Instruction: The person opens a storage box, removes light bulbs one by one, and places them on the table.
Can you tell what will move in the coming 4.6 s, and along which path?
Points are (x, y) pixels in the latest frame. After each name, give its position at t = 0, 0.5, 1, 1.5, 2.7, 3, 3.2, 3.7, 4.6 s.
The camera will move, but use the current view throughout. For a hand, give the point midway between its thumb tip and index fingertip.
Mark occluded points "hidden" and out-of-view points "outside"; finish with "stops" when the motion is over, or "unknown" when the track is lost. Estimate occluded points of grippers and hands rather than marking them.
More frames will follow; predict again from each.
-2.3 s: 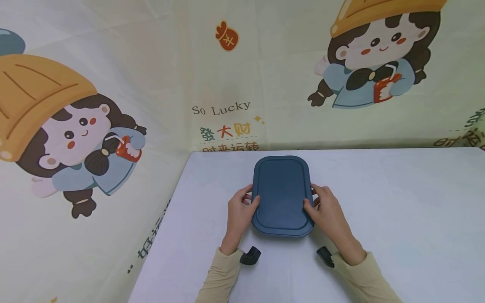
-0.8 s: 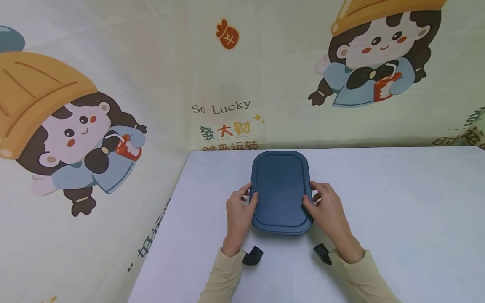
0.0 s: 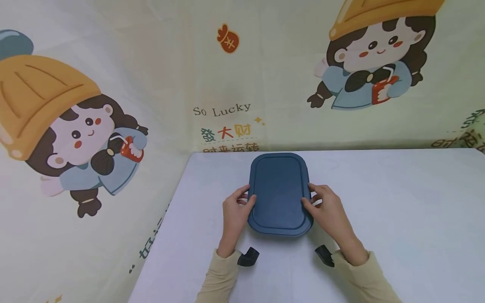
dark blue box lid: (279, 192) (274, 191) (263, 191) (254, 192) (231, 187) (226, 186) (223, 187) (218, 187) (214, 188)
left hand: (252, 192) (248, 192) (237, 192) (229, 192) (207, 187) (202, 186) (200, 188) (194, 188) (192, 190)
right hand: (307, 194) (302, 191) (290, 191) (281, 192) (255, 189) (250, 189) (246, 189) (240, 190) (233, 192)

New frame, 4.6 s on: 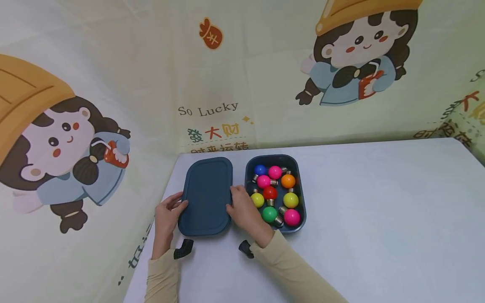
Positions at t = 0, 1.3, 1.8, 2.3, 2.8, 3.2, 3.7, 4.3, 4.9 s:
left hand: (183, 198) (182, 201) (181, 201) (188, 192) (195, 191) (208, 191) (226, 190) (242, 193) (244, 194)
right hand: (227, 197) (222, 208) (220, 208) (215, 208) (220, 207) (232, 207) (251, 205) (282, 202) (298, 195)

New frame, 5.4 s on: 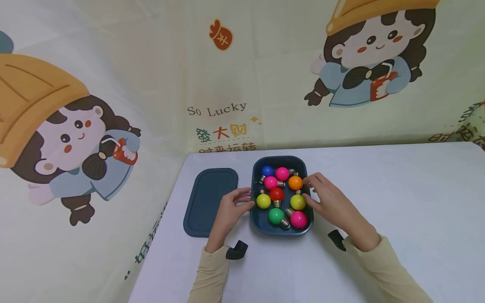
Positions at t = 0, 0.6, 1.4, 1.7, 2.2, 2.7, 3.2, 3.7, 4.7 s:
pink light bulb: (282, 174) (282, 174) (282, 174) (282, 174) (282, 174) (281, 173) (280, 171) (281, 167) (313, 166)
right hand: (305, 193) (298, 187) (293, 184) (290, 178) (283, 177) (281, 177) (280, 175) (281, 171) (315, 169)

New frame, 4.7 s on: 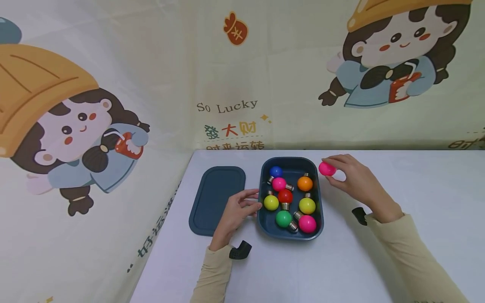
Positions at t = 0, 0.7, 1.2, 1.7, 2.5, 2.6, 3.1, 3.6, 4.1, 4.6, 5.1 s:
pink light bulb: (327, 168) (336, 173) (339, 175) (341, 178) (345, 182) stops
right hand: (328, 171) (338, 175) (340, 177) (340, 180) (336, 175) (334, 175) (323, 173) (311, 174) (306, 178) (305, 181) (303, 185)

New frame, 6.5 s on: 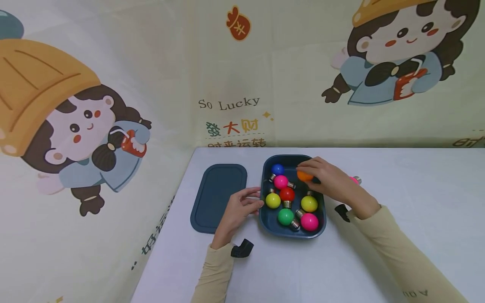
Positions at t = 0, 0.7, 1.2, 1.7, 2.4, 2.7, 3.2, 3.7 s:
orange light bulb: (305, 174) (323, 173) (337, 174) (347, 179) (362, 185) (367, 187) (369, 189) (369, 190)
right hand: (304, 179) (322, 178) (337, 180) (348, 185) (362, 191) (367, 193) (368, 195) (365, 192)

